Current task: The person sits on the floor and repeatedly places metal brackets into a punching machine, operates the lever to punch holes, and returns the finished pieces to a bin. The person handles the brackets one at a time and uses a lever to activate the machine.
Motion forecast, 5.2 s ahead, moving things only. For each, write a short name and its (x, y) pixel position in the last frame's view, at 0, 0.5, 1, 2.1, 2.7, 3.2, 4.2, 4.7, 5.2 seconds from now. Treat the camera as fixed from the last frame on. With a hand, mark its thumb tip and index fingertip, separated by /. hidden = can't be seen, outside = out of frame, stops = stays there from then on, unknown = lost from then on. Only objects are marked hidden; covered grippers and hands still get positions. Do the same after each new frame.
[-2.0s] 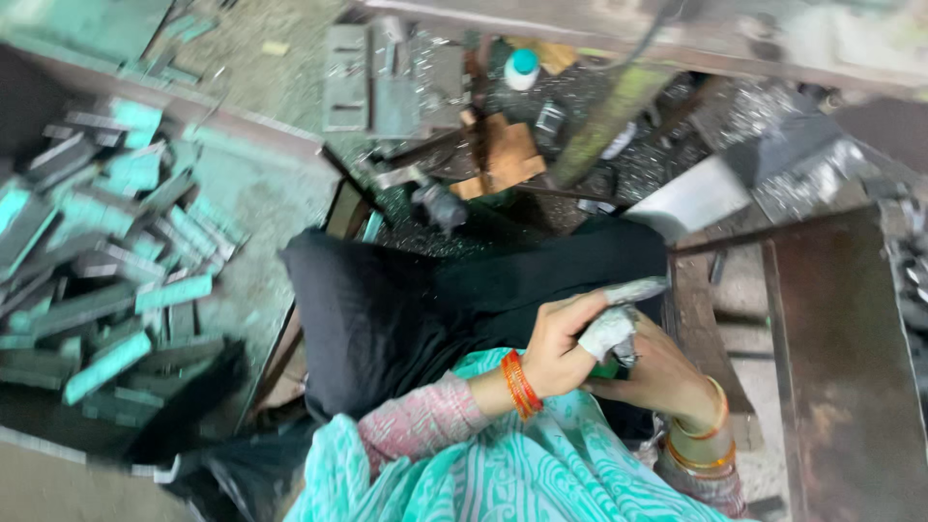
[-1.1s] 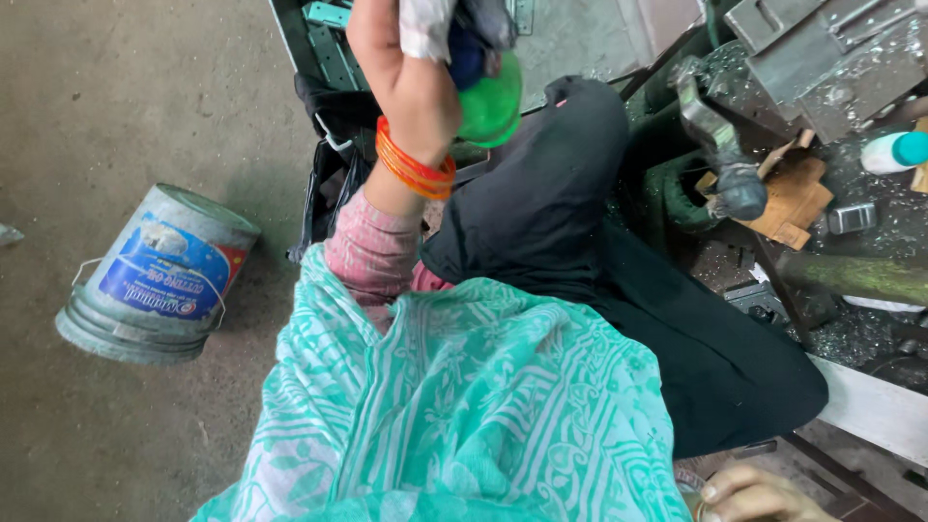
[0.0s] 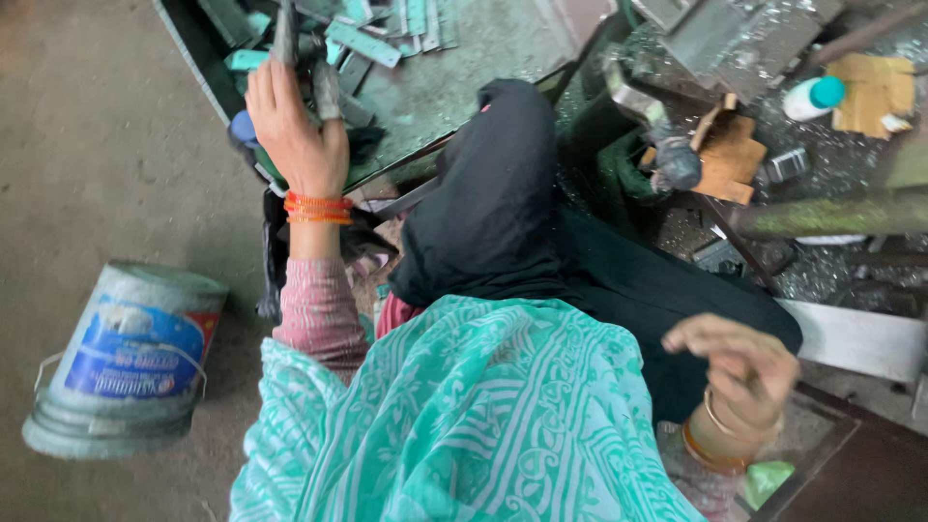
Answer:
left hand: (322, 89)/(296, 62) (610, 189)/(625, 154) (589, 182)/(599, 149) (595, 189)/(606, 159) (595, 190)/(614, 158) (607, 185)/(623, 150) (591, 212)/(608, 199) (601, 228)/(622, 211) (607, 250)/(636, 235)
right hand: (711, 371)/(704, 342) (574, 243)/(572, 228) (551, 267)/(538, 235) (580, 266)/(578, 243) (535, 264)/(528, 232) (554, 258)/(551, 238) (574, 229)/(573, 208) (631, 204)/(638, 186) (666, 208)/(668, 206)

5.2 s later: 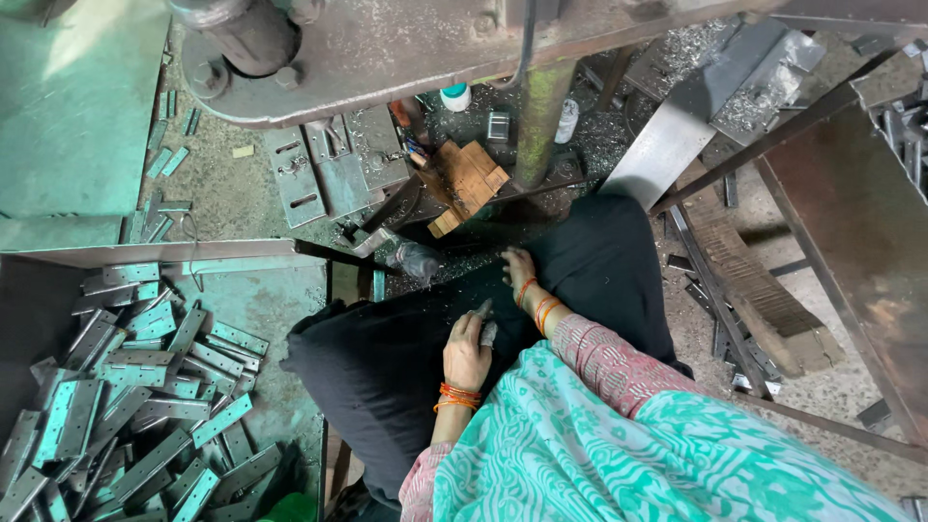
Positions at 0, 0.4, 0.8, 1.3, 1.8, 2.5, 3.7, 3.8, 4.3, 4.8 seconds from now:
bent wire hook: (193, 251) (193, 251) (193, 251) (193, 251) (193, 251) (193, 251) (181, 275) (159, 270) (159, 371) (179, 396)
left hand: (483, 337)/(482, 309) (490, 339)/(489, 310) (505, 323)/(504, 300) (514, 317)/(507, 301) (288, 443)/(241, 433) outside outside outside stops
right hand: (502, 249)/(505, 243) (524, 230)/(527, 232) (522, 232)/(519, 236) (499, 262)/(491, 258) (524, 229)/(512, 218) (258, 330)/(240, 343) (235, 244)/(231, 235) (216, 253)/(201, 244) (208, 342)/(181, 347) (233, 355)/(193, 377)

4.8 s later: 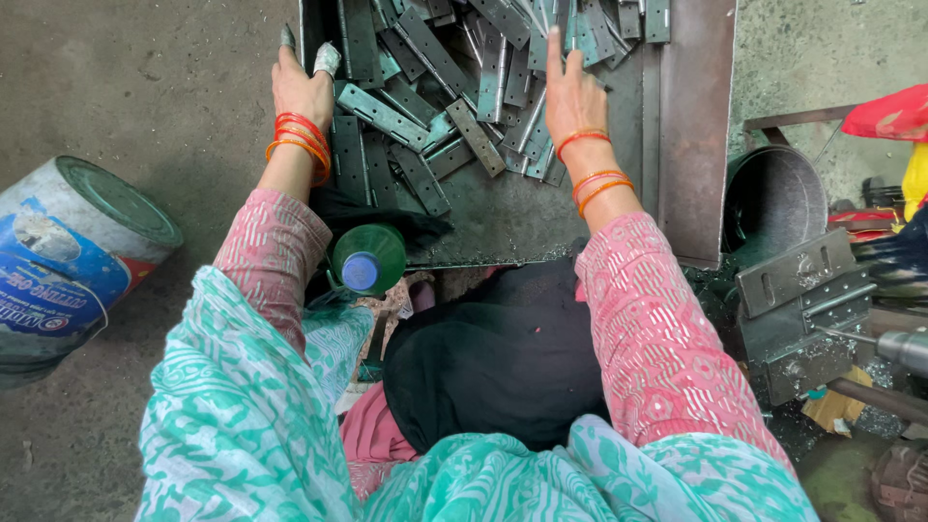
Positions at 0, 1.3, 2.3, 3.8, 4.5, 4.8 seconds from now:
bent wire hook: (542, 15) (557, 105) (607, 62) (595, 105) (535, 144) (553, 177)
left hand: (327, 54)/(284, 44) (323, 57)/(287, 44) (326, 65)/(302, 59) (324, 52)/(292, 44) (323, 49)/(290, 34) (324, 40)/(289, 30)
right hand: (564, 92)/(557, 34) (601, 197)/(599, 194) (599, 111)/(612, 73) (628, 199)/(634, 162) (591, 224)/(588, 195) (603, 247)/(603, 220)

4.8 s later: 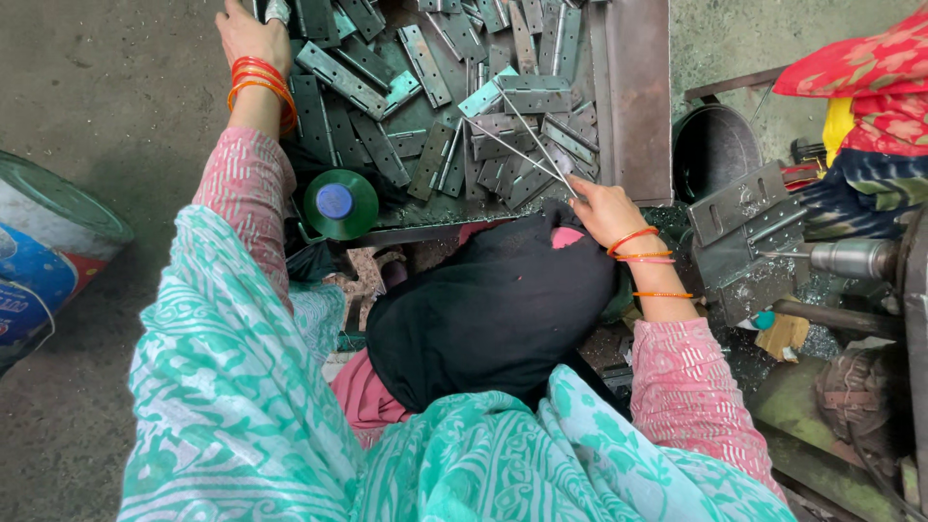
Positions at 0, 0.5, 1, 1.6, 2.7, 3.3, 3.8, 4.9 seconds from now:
bent wire hook: (519, 138) (714, 60) (741, 51) (772, 95) stops
left hand: (273, 9)/outside outside outside outside (378, 153)/(399, 11) (557, 305)/(564, 302) (578, 283)/(591, 282) (592, 251)/(598, 243)
right hand: (571, 202)/(569, 177) (674, 141)/(685, 116) (747, 97)/(749, 90) (641, 233)/(647, 214) (627, 448)/(635, 449) (558, 377)/(572, 364) (609, 368)/(616, 361) (631, 481)/(636, 480)

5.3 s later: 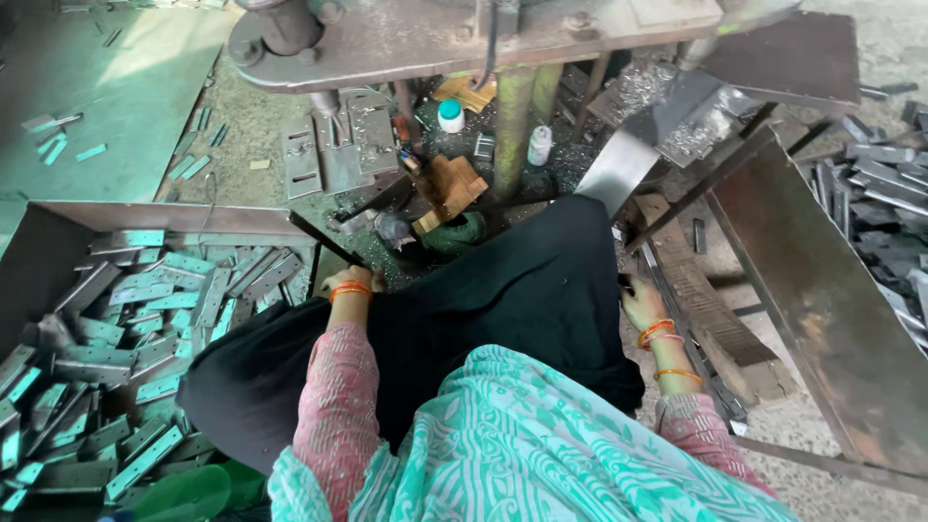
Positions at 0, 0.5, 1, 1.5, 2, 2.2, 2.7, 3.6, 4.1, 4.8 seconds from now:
steel hinge bracket with holes: (245, 331) (245, 331) (245, 331) (245, 331) (245, 331) (250, 351) (233, 347) (348, 205) (357, 194) (357, 179)
bent metal lever with wrapped grip: (394, 231) (394, 231) (394, 231) (394, 231) (394, 231) (398, 272) (401, 275) (402, 268) (427, 278) (437, 293)
left hand: (380, 270)/(360, 276) (289, 189)/(267, 199) (341, 321)/(340, 312) (360, 333)/(360, 332) (288, 348)/(251, 355) (271, 369)/(240, 393) (243, 366)/(210, 379) (386, 241)/(387, 219) (381, 231)/(383, 221) (381, 208)/(381, 204)
right hand: (622, 286)/(620, 274) (616, 298)/(614, 282) (622, 265)/(618, 256) (471, 256)/(459, 253) (389, 288)/(375, 275) (390, 292)/(378, 276) (398, 287)/(387, 277) (400, 281)/(388, 270) (422, 291)/(428, 253) (433, 305)/(431, 265)

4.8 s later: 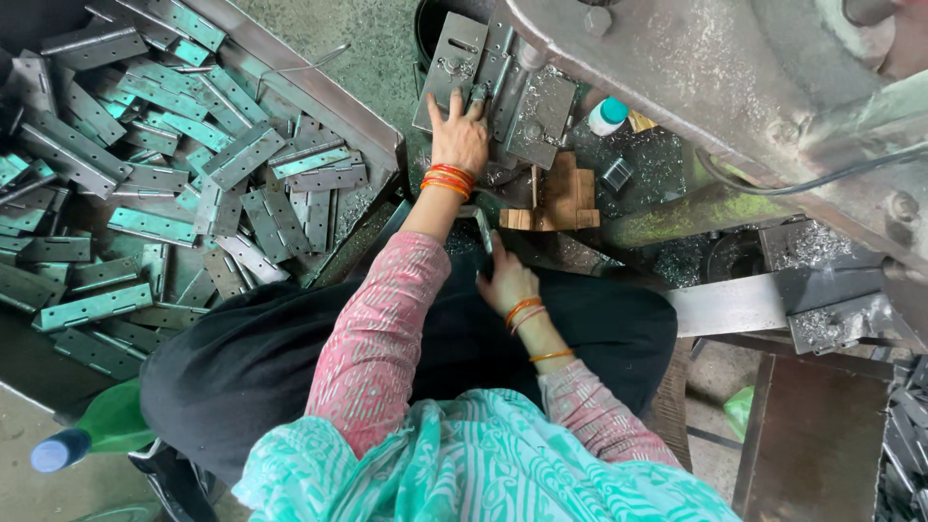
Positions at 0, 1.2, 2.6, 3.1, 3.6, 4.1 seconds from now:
steel hinge bracket with holes: (496, 90) (499, 69) (499, 151) (500, 139) (484, 116) (484, 110)
bent metal lever with wrapped grip: (490, 264) (488, 243) (508, 258) (508, 258) (498, 243) (493, 248)
left hand: (483, 128)/(480, 119) (495, 103)/(495, 84) (456, 168)/(459, 146) (435, 134)/(430, 93) (468, 164)/(471, 146) (473, 157)/(475, 132)
right hand: (479, 274)/(498, 229) (484, 254)/(493, 221) (500, 211)/(509, 185) (519, 168)/(523, 158) (488, 250)/(500, 216) (483, 264)/(486, 232)

